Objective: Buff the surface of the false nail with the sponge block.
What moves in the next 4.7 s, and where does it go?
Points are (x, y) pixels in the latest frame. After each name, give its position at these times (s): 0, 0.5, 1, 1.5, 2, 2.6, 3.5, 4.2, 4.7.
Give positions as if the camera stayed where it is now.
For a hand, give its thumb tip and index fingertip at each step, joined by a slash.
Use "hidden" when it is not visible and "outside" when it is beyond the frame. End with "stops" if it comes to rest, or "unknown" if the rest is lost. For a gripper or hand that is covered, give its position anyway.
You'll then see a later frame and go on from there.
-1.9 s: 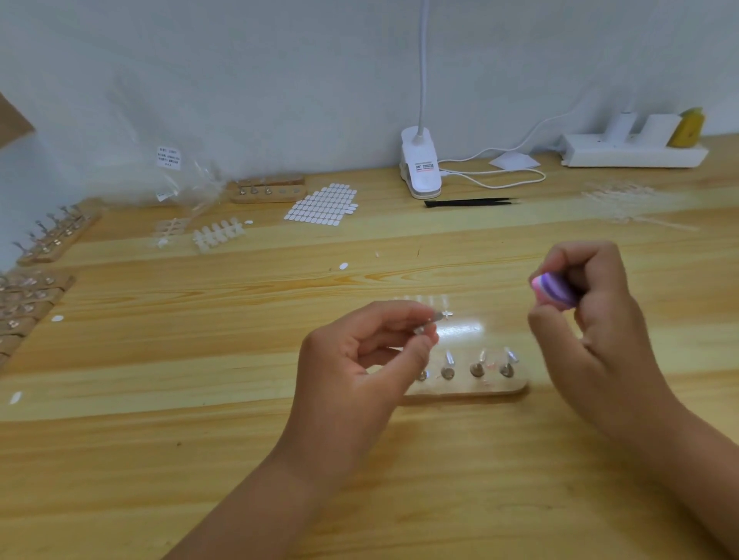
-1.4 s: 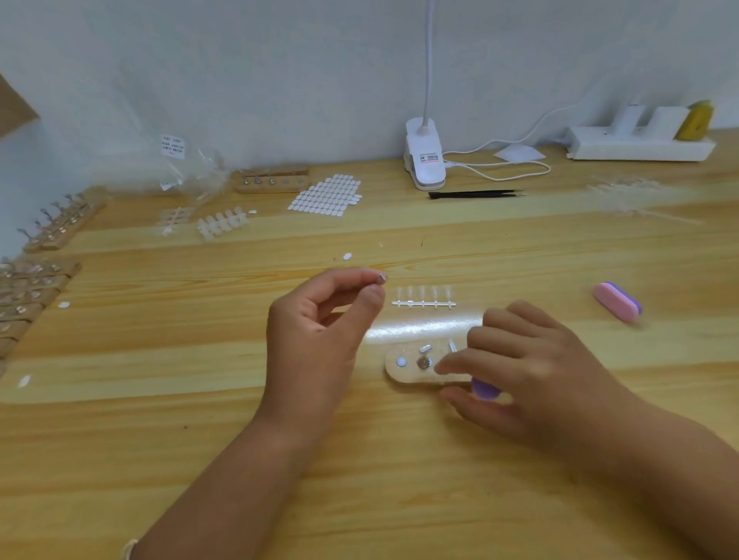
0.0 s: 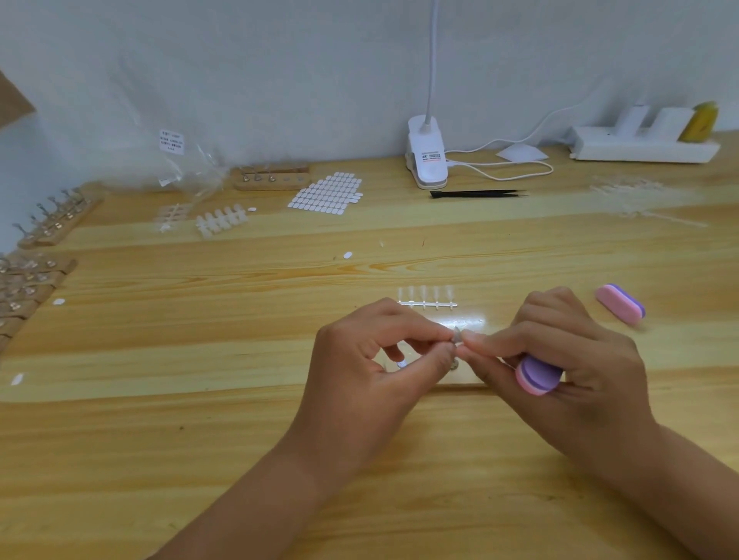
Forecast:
pink and purple sponge buffer block: (538, 374) (546, 330) (532, 332) (531, 328) (561, 335) (552, 341) (490, 308) (493, 291) (478, 303)
metal nail stand with false nail: (456, 339) (455, 331) (461, 354) (457, 344) (468, 338) (470, 340) (457, 329) (448, 312) (408, 315)
left hand: (456, 347)/(465, 340) (452, 338)/(458, 326) (453, 351)/(462, 348) (448, 347)/(457, 346) (473, 362)/(462, 322) (474, 360)/(473, 312) (466, 352)/(459, 302) (455, 336)/(461, 294) (400, 325)/(438, 302)
right hand: (462, 342)/(472, 346) (471, 325)/(468, 310) (476, 353)/(473, 356) (457, 339)/(466, 335) (486, 327)/(483, 317) (479, 336)/(472, 322) (497, 317)/(481, 284) (500, 306)/(510, 265) (490, 313)/(480, 282)

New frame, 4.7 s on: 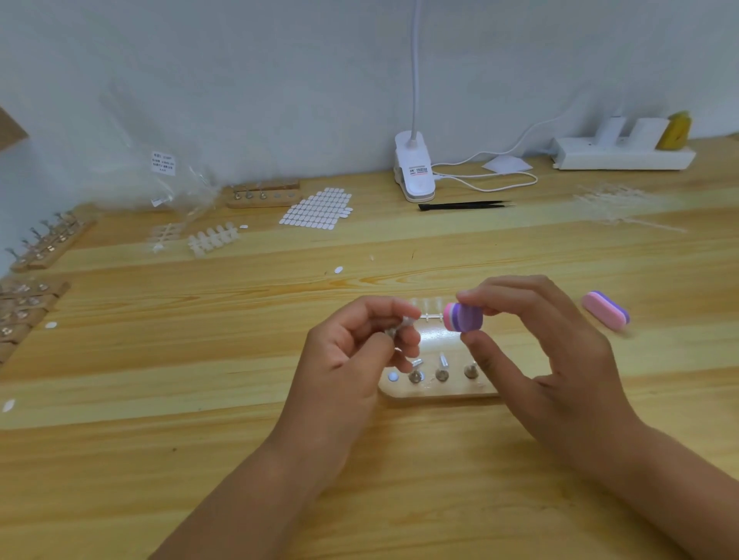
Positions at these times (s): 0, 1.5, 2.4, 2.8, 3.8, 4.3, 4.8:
pink and purple sponge buffer block: (463, 316) (459, 348) (459, 326) (454, 345) (520, 346) (455, 340) (470, 321)
metal nail stand with false nail: (395, 330) (381, 353) (392, 375) stops
metal nail stand with false nail: (416, 373) (416, 373) (421, 376) (436, 329) (453, 349) (451, 367) (448, 359)
left hand: (389, 340)/(424, 317) (390, 355)/(395, 350) (419, 376)/(419, 369) (436, 347)/(449, 329) (462, 374)/(456, 320) (465, 380)/(456, 328) (464, 381)/(453, 340)
right hand: (475, 325)/(464, 295) (463, 357)/(457, 333) (469, 334)/(455, 304) (464, 348)/(446, 313) (479, 345)/(466, 335) (470, 348)/(452, 310) (486, 325)/(472, 293)

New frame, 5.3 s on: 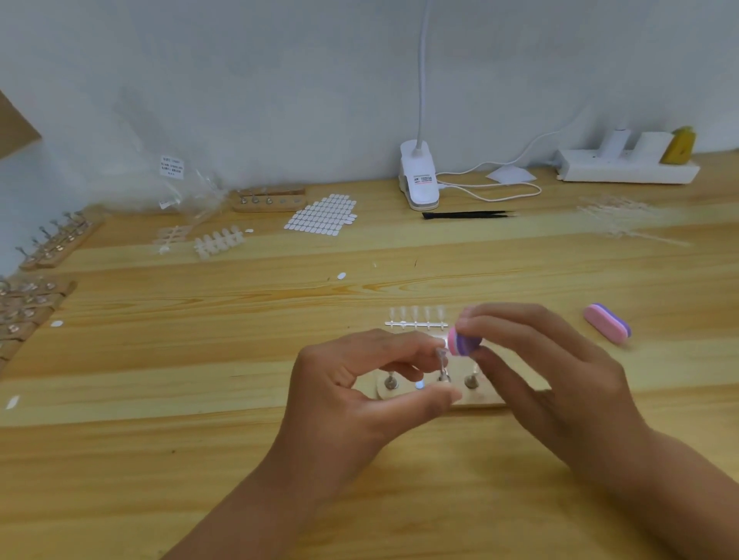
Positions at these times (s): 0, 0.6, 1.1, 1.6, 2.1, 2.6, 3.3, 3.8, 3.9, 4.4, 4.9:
pink and purple sponge buffer block: (463, 339) (481, 320) (453, 356) (460, 335) (447, 358) (453, 350) (444, 375) (466, 336) (438, 370) (468, 340) (451, 354)
metal nail stand with false nail: (443, 367) (444, 342) (446, 333) (440, 363) (440, 379) (441, 376) (441, 372) (441, 370) (442, 370) (446, 369) (446, 381)
left hand: (459, 388)/(449, 342) (443, 363)/(450, 330) (455, 363)/(459, 324) (454, 384)/(450, 341) (455, 388)/(453, 353) (454, 391)/(447, 356) (461, 387)/(460, 354) (460, 384)/(449, 352) (459, 384)/(455, 347) (467, 383)/(452, 352) (469, 391)/(453, 347)
right hand: (483, 342)/(466, 318) (498, 325)/(490, 298) (477, 346)/(458, 322) (482, 336)/(464, 308) (473, 351)/(447, 334) (477, 348)/(449, 329) (472, 359)/(440, 346) (484, 338)/(460, 319) (467, 356)/(439, 338) (484, 343)/(469, 320) (475, 347)/(450, 328)

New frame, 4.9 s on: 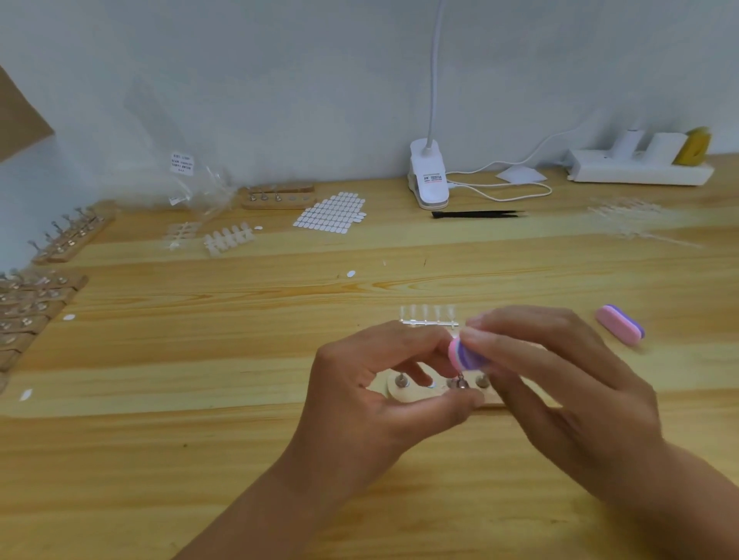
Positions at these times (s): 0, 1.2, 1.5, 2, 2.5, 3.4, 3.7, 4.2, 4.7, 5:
pink and purple sponge buffer block: (465, 353) (482, 335) (489, 326) (481, 341) (492, 313) (468, 337) (469, 333) (457, 355) (473, 338) (465, 353)
metal nail stand with false nail: (461, 380) (460, 356) (463, 356) (456, 332) (449, 329) (448, 338) stops
left hand: (484, 390)/(469, 346) (481, 380)/(467, 328) (481, 376)/(468, 336) (467, 351)/(464, 311) (437, 348)/(454, 335) (446, 346)/(455, 347) (443, 345)/(456, 349) (452, 349)/(459, 346) (450, 345)/(462, 341) (449, 344)/(459, 337)
right hand: (489, 346)/(465, 326) (492, 342)/(494, 315) (499, 335)/(502, 310) (494, 335)/(491, 312) (504, 315)/(488, 295) (496, 335)/(474, 314) (494, 332)/(475, 316) (478, 348)/(468, 328) (486, 337)/(484, 320) (476, 349)/(473, 334)

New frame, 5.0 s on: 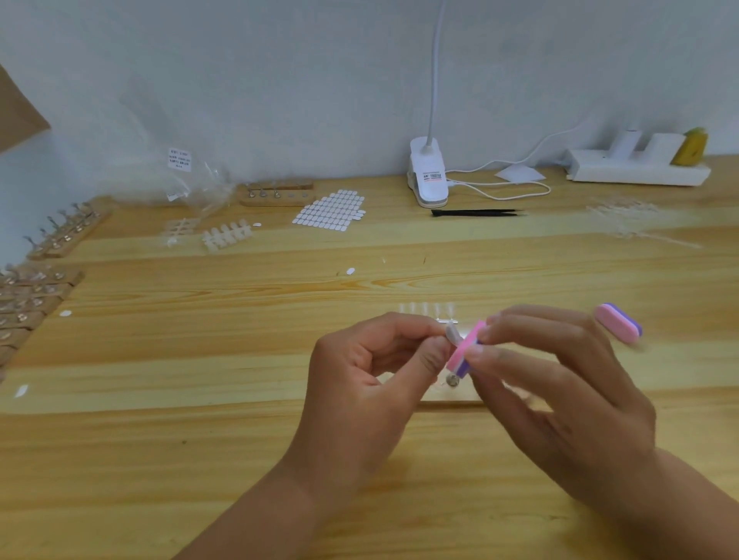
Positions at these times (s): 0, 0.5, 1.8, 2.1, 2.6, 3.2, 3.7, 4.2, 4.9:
pink and purple sponge buffer block: (465, 350) (471, 342) (471, 346) (474, 342) (477, 325) (474, 325) (449, 364) (505, 297) (488, 314)
metal nail stand with false nail: (451, 334) (452, 334) (446, 332) (448, 338) (445, 335) (446, 338) (427, 321) (407, 302) (430, 367)
left hand: (450, 340)/(460, 333) (449, 341)/(460, 331) (431, 331)/(451, 361) (443, 336)/(463, 372) (434, 333)/(454, 370) (436, 334)/(452, 371) (442, 337)/(457, 372) (404, 307)/(424, 334) (444, 371)/(458, 357)
right hand: (476, 346)/(474, 330) (478, 342)/(480, 330) (490, 342)/(484, 322) (492, 339)/(485, 318) (498, 327)/(475, 310) (496, 324)/(479, 306) (473, 352)/(446, 343) (517, 301)/(504, 280) (504, 320)/(485, 302)

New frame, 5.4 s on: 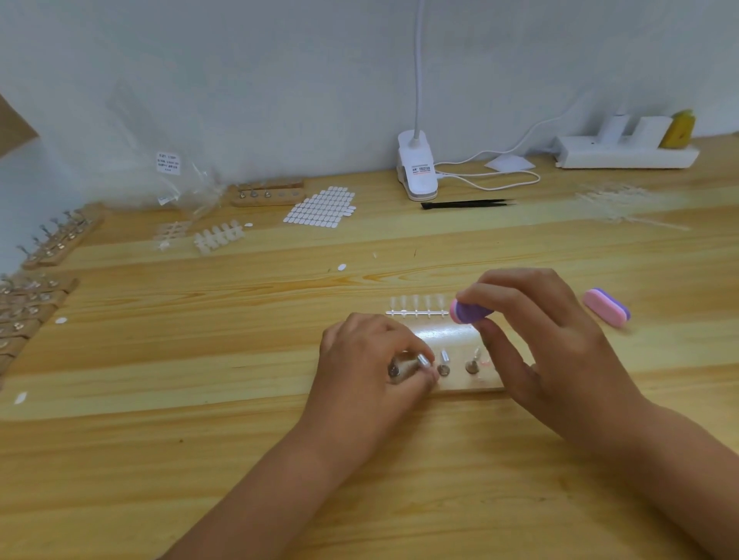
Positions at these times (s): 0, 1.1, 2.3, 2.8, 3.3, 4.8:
pink and purple sponge buffer block: (469, 311) (463, 330) (444, 339) (448, 332) (448, 324) (464, 316)
metal nail stand with false nail: (443, 366) (428, 335) (435, 355) (435, 352) (433, 348) (446, 351)
left hand: (442, 369)/(438, 359) (430, 340)/(428, 322) (435, 356)/(431, 321) (436, 361)/(435, 331) (434, 361)/(438, 326) (448, 366)/(443, 334)
right hand: (486, 312)/(466, 298) (471, 330)/(461, 309) (465, 331)/(444, 309) (472, 327)/(447, 309) (471, 324)/(447, 306) (481, 315)/(465, 297)

